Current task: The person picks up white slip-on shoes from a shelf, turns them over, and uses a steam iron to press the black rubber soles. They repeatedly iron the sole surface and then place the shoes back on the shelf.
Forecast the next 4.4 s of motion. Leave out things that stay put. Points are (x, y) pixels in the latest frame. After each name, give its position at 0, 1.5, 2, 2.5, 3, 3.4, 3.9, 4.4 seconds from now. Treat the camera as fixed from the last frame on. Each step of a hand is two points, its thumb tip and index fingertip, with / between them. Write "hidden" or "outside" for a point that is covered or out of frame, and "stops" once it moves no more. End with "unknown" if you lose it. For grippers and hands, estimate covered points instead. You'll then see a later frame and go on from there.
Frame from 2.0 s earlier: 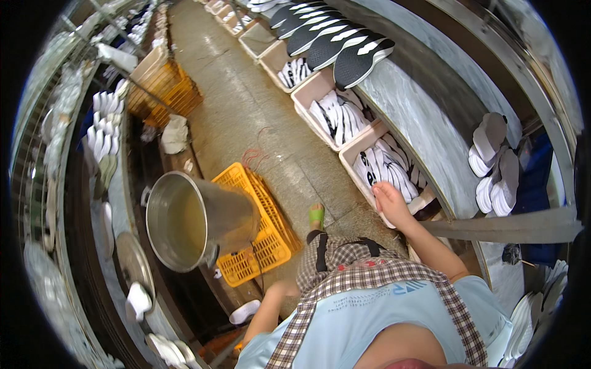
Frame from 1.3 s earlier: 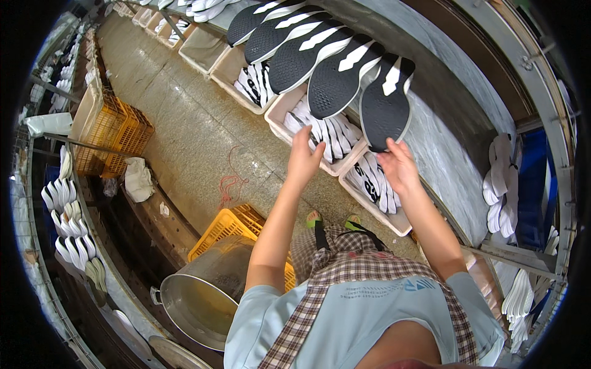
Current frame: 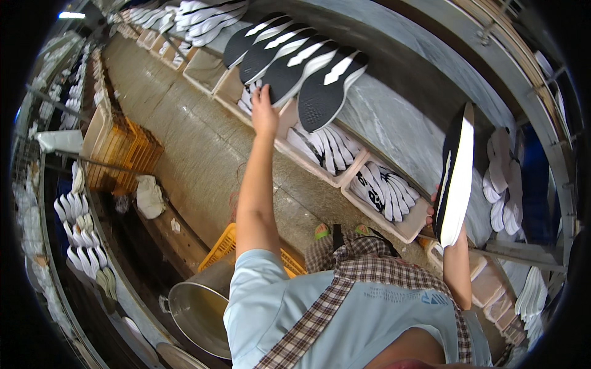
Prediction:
black and white shoe sole: (454, 175) (404, 222) (413, 192) (431, 190) (423, 188) (425, 198) (416, 192) (402, 174)
black and white shoe sole: (297, 71) (424, 201) (444, 190) (461, 201) (448, 206) (451, 215) (446, 213) (427, 188)
black and white shoe sole: (251, 39) (251, 39) (251, 39) (251, 39) (255, 20) (250, 22) (246, 22) (243, 96)
left hand: (273, 105)/(264, 85) (412, 178)/(393, 147) (384, 164)/(364, 127) (225, 69)/(218, 75) (225, 21)/(226, 17) (227, 57)/(219, 56) (223, 30)/(216, 34) (199, 46)/(200, 39)
right hand: (451, 195)/(437, 187) (436, 212)/(420, 201) (455, 199)/(434, 181) (472, 211)/(454, 196) (459, 220)/(440, 206) (461, 226)/(444, 211) (455, 224)/(440, 212) (435, 202)/(431, 185)

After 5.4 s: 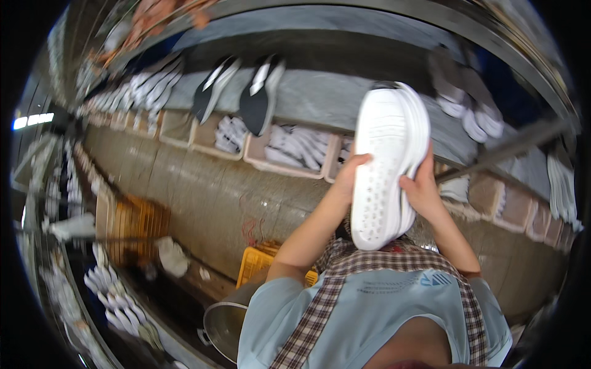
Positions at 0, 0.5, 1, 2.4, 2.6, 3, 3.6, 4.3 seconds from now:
black and white shoe sole: (417, 152) (465, 182) (495, 239) (522, 274) (527, 286) (535, 287) (542, 293) (540, 311)
black and white shoe sole: (406, 161) (449, 199) (490, 235) (525, 259) (529, 274) (538, 273) (547, 284) (545, 304)
black and white shoe sole: (380, 166) (431, 205) (483, 226) (528, 241) (531, 260) (542, 259) (551, 272) (550, 294)
left hand: (368, 157)/(382, 143) (437, 173)/(452, 172) (491, 214)/(491, 227) (532, 257)/(526, 271) (538, 265)/(532, 278) (542, 274)/(536, 285) (549, 282)/(542, 290) (551, 299)/(544, 305)
right hand: (396, 176)/(429, 140) (448, 237)/(490, 204) (490, 257)/(502, 245) (525, 301)/(525, 293) (528, 308)/(529, 301) (532, 313)/(532, 309) unknown

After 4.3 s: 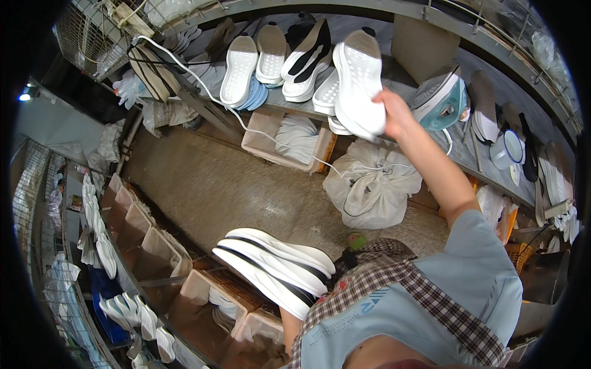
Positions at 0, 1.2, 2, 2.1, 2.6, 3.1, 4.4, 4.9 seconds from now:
black and white shoe sole: (286, 249) (285, 241) (285, 243) (287, 243) (297, 243) (307, 244) (294, 253) (291, 266)
black and white shoe sole: (275, 264) (271, 247) (268, 247) (271, 246) hidden hidden hidden hidden
black and white shoe sole: (263, 280) (255, 248) (250, 245) (251, 245) (238, 216) (235, 223) (226, 247) (224, 256)
black and white shoe sole: (360, 85) (293, 210) (310, 204) (306, 205) (263, 230) (262, 233) (246, 253) (242, 266)
black and white shoe sole: (328, 92) (328, 92) (328, 92) (328, 92) (328, 92) (347, 83) (270, 191) (274, 207)
left hand: (258, 274)/(270, 257) (242, 244)/(255, 227) (243, 243)/(256, 226) (243, 243)/(256, 226) (253, 226)/(238, 224) (248, 230)/(241, 229) (238, 255)/(232, 252) (236, 263)/(230, 262)
right hand: (371, 98)/(360, 88) (370, 200)/(337, 233) (352, 182)/(322, 189) (349, 182)/(320, 191) (282, 244)/(285, 216) (344, 87)/(359, 88) (300, 199)/(266, 220) (276, 221)/(259, 222)

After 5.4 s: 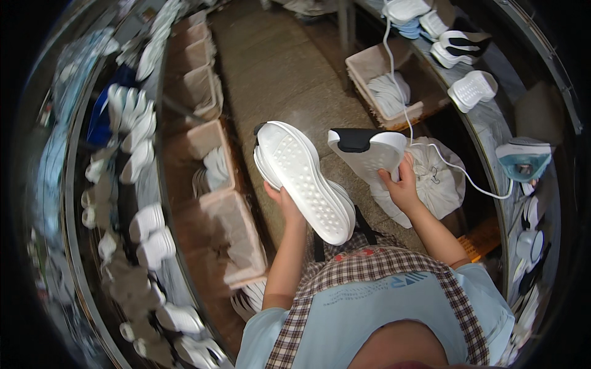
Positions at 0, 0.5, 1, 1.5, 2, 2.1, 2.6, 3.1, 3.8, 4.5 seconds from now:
black and white shoe sole: (266, 171) (271, 264) (287, 343) (320, 358) outside outside (260, 353) (270, 352) hidden hidden
black and white shoe sole: (305, 182) (308, 260) (316, 344) (350, 356) outside outside hidden hidden hidden hidden
black and white shoe sole: (369, 155) (341, 269) (335, 345) (361, 362) outside outside (282, 355) (293, 346) hidden hidden
left hand: (285, 181)/(268, 179) (292, 274)/(268, 277) (305, 353)/(273, 360) (334, 368)/outside outside outside (271, 356)/(255, 356) (291, 354)/(273, 355) (322, 366)/(312, 361) outside
right hand: (378, 173)/(388, 151) (360, 281)/(351, 260) (336, 347)/(332, 329) (364, 358)/(360, 347) (323, 368)/(324, 359) (305, 368)/(306, 360) (281, 357)/(282, 353) outside/(286, 366) (358, 354)/(359, 352) (331, 353)/(327, 347)

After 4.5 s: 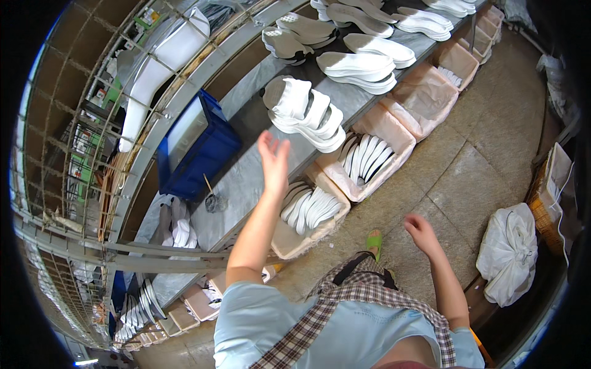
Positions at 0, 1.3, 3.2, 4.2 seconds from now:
black and white shoe sole: hidden (154, 299) (154, 299) (220, 312)
black and white shoe sole: hidden (136, 320) (138, 317) (161, 351)
left hand: (286, 141)/(267, 132) (242, 279)/(239, 275) (161, 321)/(162, 319) (205, 342)/(203, 337)
right hand: (406, 225)/(407, 218) (372, 199)/(370, 201) (241, 309)/(243, 307) (229, 329)/(220, 306)

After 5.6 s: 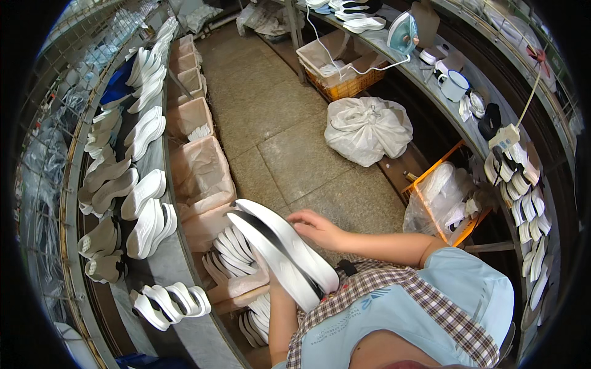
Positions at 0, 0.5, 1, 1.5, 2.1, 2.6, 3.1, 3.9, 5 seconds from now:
black and white shoe sole: (273, 262) (314, 144) (275, 118) (245, 70) (280, 15) (329, 1) (353, 10) outside hidden
black and white shoe sole: (291, 243) (285, 132) (288, 115) (260, 73) (290, 22) (337, 15) (352, 21) outside hidden
black and white shoe sole: (358, 6) (358, 6) (358, 6) (358, 6) (362, 12) (364, 19) (351, 22) (355, 17) hidden
left hand: (277, 243)/(286, 229) (320, 166)/(286, 151) (278, 119)/(280, 115) (249, 71)/(260, 71) (279, 21)/(286, 21) (327, 5)/(335, 9) (349, 10)/(353, 13) (333, 5)/(338, 1) (323, 46)/(327, 48)
right hand: (295, 229)/(288, 220) (327, 173)/(325, 146) (327, 99)/(325, 96) (340, 45)/(346, 40) (354, 8)/(373, 11) (362, 19)/(366, 22) (346, 28)/(334, 18) (352, 22)/(337, 17) (324, 67)/(324, 69)

